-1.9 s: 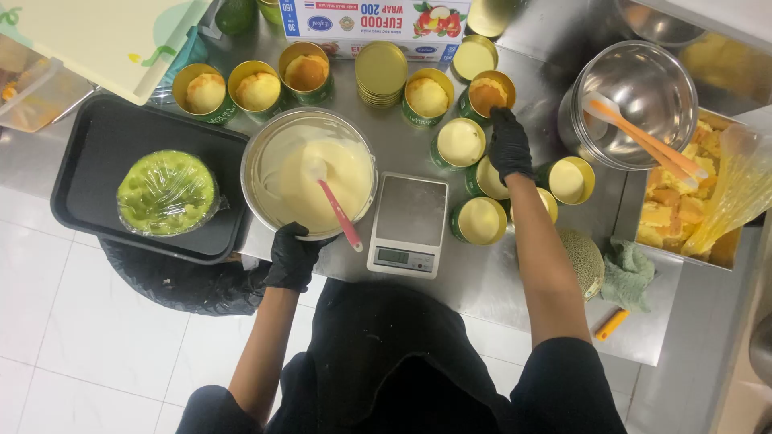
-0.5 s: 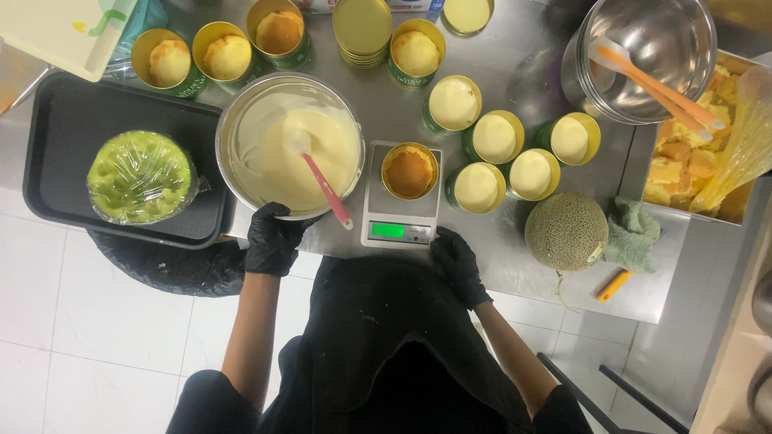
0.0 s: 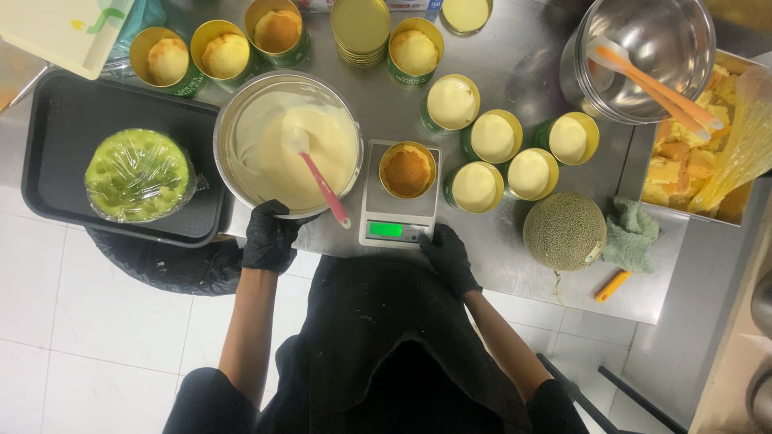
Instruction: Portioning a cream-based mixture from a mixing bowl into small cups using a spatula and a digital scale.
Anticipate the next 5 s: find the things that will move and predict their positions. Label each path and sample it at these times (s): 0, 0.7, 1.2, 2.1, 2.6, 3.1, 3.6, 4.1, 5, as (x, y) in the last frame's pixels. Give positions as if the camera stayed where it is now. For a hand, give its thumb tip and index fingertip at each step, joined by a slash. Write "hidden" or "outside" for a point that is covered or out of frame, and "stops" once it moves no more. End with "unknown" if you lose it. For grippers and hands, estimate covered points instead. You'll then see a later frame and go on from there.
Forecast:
steel mixing bowl of cream: (288, 145) (326, 115) (374, 103) (389, 92) (392, 90) (388, 89) (387, 88) (394, 93) (381, 85)
pink-handled spatula: (320, 181) (360, 169) (440, 107) (458, 173) (469, 145) (461, 184) (466, 167) (464, 148) (468, 172)
left hand: (283, 208)/(289, 190) (312, 194)/(314, 175) (326, 180)/(283, 117) (339, 173)/(287, 105) (343, 167)/(291, 104) (338, 172)/(292, 104) (339, 166)/(298, 109) (338, 179)/(293, 106) (330, 159)/(316, 123)
right hand: (421, 238)/(428, 233) (383, 242)/(402, 200) (489, 177)/(481, 136) (514, 223)/(502, 203) (518, 211)/(516, 185) (523, 235)/(515, 219) (526, 223)/(518, 200) (504, 212)/(506, 180) (534, 233)/(526, 208)

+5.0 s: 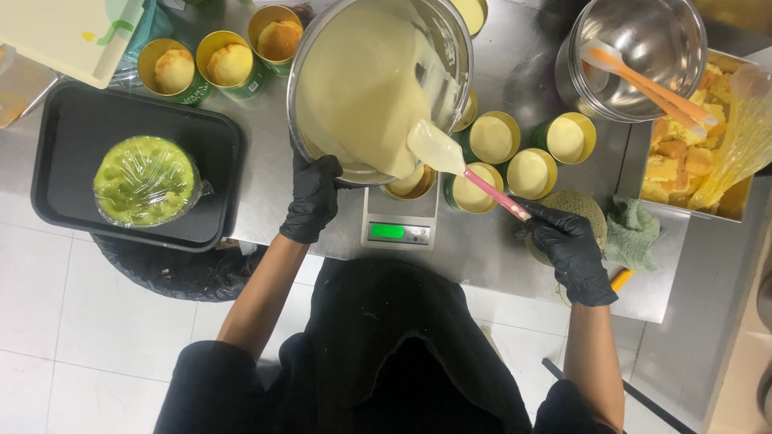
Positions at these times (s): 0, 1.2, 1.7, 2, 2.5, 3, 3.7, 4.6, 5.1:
steel mixing bowl of cream: (380, 89) (387, 92) (383, 90) (381, 90) (382, 92) (372, 77) (373, 70) (362, 74) (374, 75)
pink-handled spatula: (468, 172) (459, 191) (471, 170) (468, 172) (471, 165) (487, 166) (442, 193) (447, 190) (431, 177)
left hand: (331, 163)/(317, 128) (343, 172)/(297, 112) (337, 165)/(311, 123) (336, 166)/(316, 125) (336, 168)/(319, 127) (323, 150)/(318, 129) (329, 147)/(312, 112) (326, 152)/(301, 110) (334, 156)/(304, 103)
right hand: (534, 231)/(525, 206) (523, 236)/(516, 216) (533, 228)/(528, 204) (528, 228)/(526, 204) (530, 222)/(525, 196) (541, 217)/(537, 191) (493, 233)/(486, 208) (497, 233)/(495, 208) (476, 233)/(470, 210)

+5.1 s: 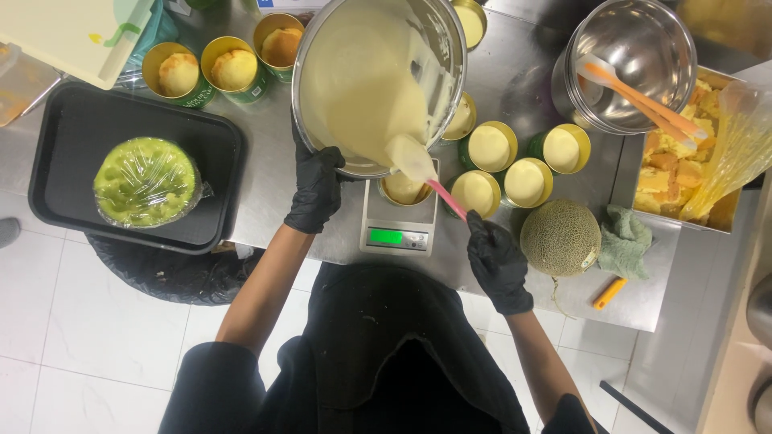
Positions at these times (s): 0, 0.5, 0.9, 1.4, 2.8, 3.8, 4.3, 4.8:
steel mixing bowl of cream: (379, 82) (385, 85) (375, 81) (397, 91) (350, 77) (331, 113) (286, 154) (282, 154)
pink-handled spatula: (433, 183) (436, 186) (453, 210) (469, 168) (449, 198) (402, 144) (302, 116) (302, 116)
green tin cup with browned cake: (405, 187) (405, 187) (405, 187) (405, 187) (405, 187) (405, 187) (407, 188) (424, 214)
left hand: (337, 161)/(309, 108) (341, 163)/(315, 111) (334, 160)/(304, 112) (348, 170)/(307, 106) (320, 153)/(298, 119) (321, 200)/(311, 191) (285, 213)/(291, 199) (286, 214)/(292, 192)
right hand: (476, 239)/(471, 216) (475, 240)/(463, 220) (500, 251)/(488, 240) (518, 229)/(515, 198) (495, 250)/(491, 222) (464, 176)/(469, 143) (426, 203)/(425, 195) (440, 232)/(446, 211)

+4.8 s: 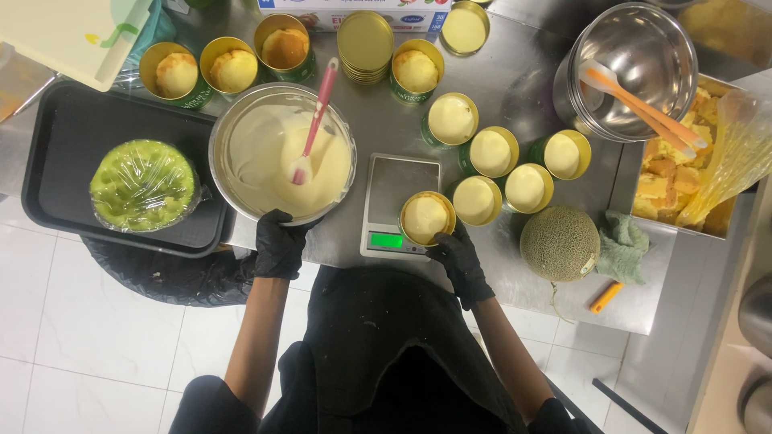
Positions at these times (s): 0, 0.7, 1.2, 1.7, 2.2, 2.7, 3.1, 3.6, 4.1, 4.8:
green tin cup with browned cake: (427, 218) (441, 188) (411, 182) (400, 214) (441, 238) (472, 232) (489, 201) (492, 175) (527, 88) (511, 76)
right hand: (440, 234)/(446, 214) (452, 212)/(478, 166) (432, 208)/(419, 189) (425, 226)/(410, 228) (464, 249)/(459, 230) (493, 235)/(498, 214) (511, 223)/(534, 173) (515, 196)/(518, 166) (539, 116)/(540, 108) (500, 85)/(531, 66)

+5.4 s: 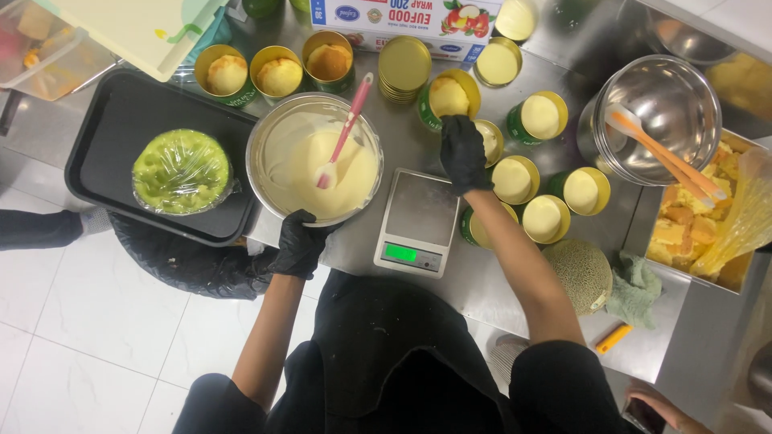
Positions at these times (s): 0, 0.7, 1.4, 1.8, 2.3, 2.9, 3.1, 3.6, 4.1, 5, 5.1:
steel mixing bowl of cream: (315, 160) (327, 144) (354, 133) (361, 137) (403, 158) (433, 160) (439, 163) (447, 172) (458, 172) (449, 153) (449, 152)
pink-handled spatula: (345, 133) (345, 133) (345, 133) (345, 133) (451, 195) (485, 141) (444, 181) (477, 151) (451, 191) (521, 129) (509, 152)
green tin cup with pale cake: (449, 100) (436, 219) stops
left hand: (312, 216)/(320, 196) (315, 210)/(324, 199) (331, 208)/(336, 198) (335, 210)/(339, 192) (347, 216)/(347, 193) (355, 201)/(361, 191) (360, 200)/(368, 185) (367, 197)/(376, 170) (378, 198)/(383, 132) (375, 200)/(363, 125) (376, 200)/(362, 125)
right hand: (446, 131)/(443, 121) (452, 262)/(460, 250) (433, 269)/(447, 246) (439, 268)/(447, 243) (496, 224)/(498, 199) (556, 199)/(531, 154) (530, 206)/(509, 177) (539, 189)/(559, 190) (546, 221)/(505, 173) (576, 186)/(555, 138) (567, 192)/(545, 143)

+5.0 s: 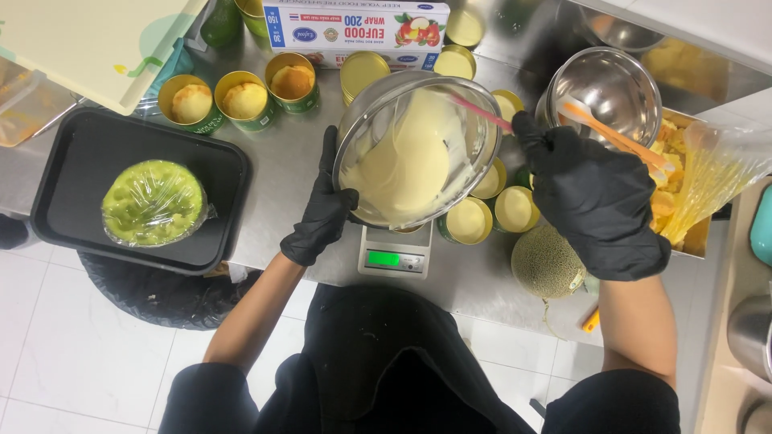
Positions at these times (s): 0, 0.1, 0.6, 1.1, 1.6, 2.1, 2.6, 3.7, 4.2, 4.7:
steel mixing bowl of cream: (417, 149) (418, 148) (407, 135) stops
pink-handled spatula: (476, 110) (470, 134) (474, 152) (462, 195) (476, 190) (459, 212) (475, 193) (470, 217) (476, 180) (460, 214)
left hand: (351, 203)/(331, 130) (352, 203)/(331, 130) (346, 202)/(316, 132) (348, 204)/(315, 135) (347, 201)/(318, 135) (347, 203)/(316, 134) (346, 203)/(321, 138) (346, 199)/(319, 137) (346, 199)/(320, 135) (348, 197)/(322, 142)
right hand: (537, 164)/(511, 121) (529, 172)/(503, 128) (532, 198)/(525, 177) (507, 242)/(499, 222) (524, 243)/(518, 223) (514, 262)/(507, 245) (519, 248)/(515, 225) (524, 270)/(518, 250) (513, 239)/(512, 212) (510, 264)/(503, 245)

